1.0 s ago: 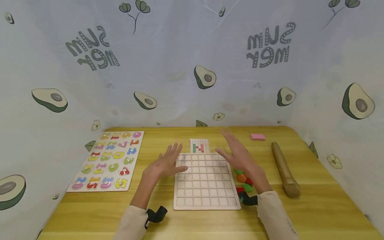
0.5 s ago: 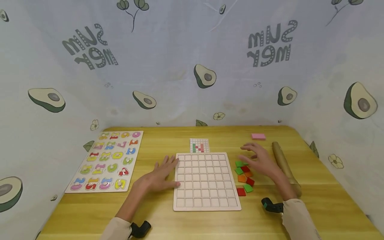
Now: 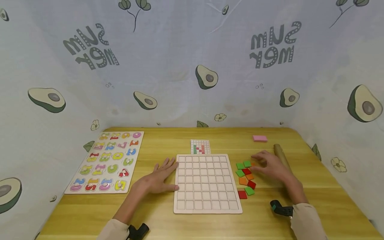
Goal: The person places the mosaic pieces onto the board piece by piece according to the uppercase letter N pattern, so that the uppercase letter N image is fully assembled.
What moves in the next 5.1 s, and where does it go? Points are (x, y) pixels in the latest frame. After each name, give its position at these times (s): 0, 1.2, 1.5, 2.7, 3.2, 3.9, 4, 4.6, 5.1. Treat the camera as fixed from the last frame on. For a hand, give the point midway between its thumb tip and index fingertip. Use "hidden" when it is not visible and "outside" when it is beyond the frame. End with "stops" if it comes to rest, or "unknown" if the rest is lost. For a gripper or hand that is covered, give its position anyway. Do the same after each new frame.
orange square tile: hidden (251, 165) (252, 164) (227, 161) (213, 167) (211, 169) stops
right hand: (259, 165) (260, 167) (260, 167) (236, 161) (220, 166) (218, 168) stops

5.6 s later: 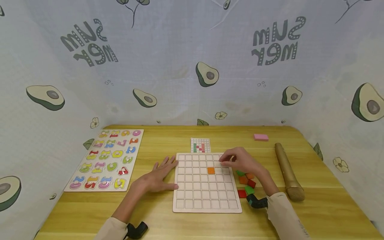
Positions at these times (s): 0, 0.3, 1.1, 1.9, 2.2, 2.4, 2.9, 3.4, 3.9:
orange square tile: hidden (249, 176) (249, 176) (249, 176) (248, 175) (248, 175) (245, 164) stops
green square tile: hidden hidden (245, 162) (247, 154) stops
right hand: (227, 165) (237, 167) (257, 174) (257, 172) (258, 174) (258, 174) (255, 167) stops

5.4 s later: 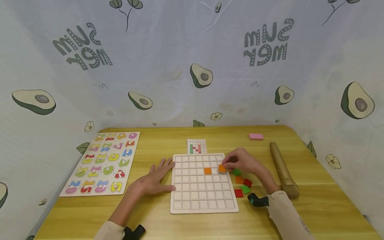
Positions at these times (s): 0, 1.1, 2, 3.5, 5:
orange square tile: (222, 169) (209, 175) stops
right hand: (231, 168) (217, 175) (215, 178) (246, 177) (246, 178)

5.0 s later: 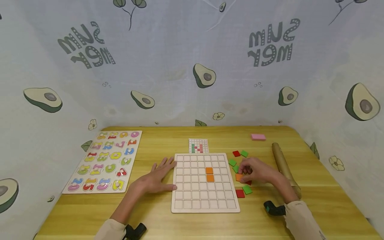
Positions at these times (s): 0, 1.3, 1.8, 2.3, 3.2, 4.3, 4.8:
orange square tile: (239, 177) (234, 174) (230, 172) (221, 176) (212, 185) stops
right hand: (247, 180) (243, 176) (238, 173) (229, 177) (219, 185) stops

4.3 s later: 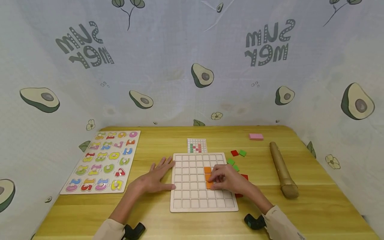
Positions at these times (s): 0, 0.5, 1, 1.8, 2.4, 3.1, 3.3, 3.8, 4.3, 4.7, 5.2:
red square tile: (235, 153) (235, 153) (235, 153) (235, 154) (235, 154) (236, 157) (236, 157) (236, 158) (230, 162) (224, 168) (218, 176)
right hand: (216, 187) (218, 186) (235, 161) (243, 155) (243, 155) (244, 159) (244, 158) (244, 157) (239, 162) (233, 168) (226, 176)

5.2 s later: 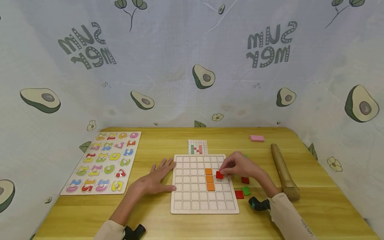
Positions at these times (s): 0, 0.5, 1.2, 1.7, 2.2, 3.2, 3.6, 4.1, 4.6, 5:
red square tile: (220, 175) (214, 185) (212, 194) stops
right hand: (228, 175) (222, 184) (219, 194) (219, 196) (227, 189) (248, 183) (252, 180) stops

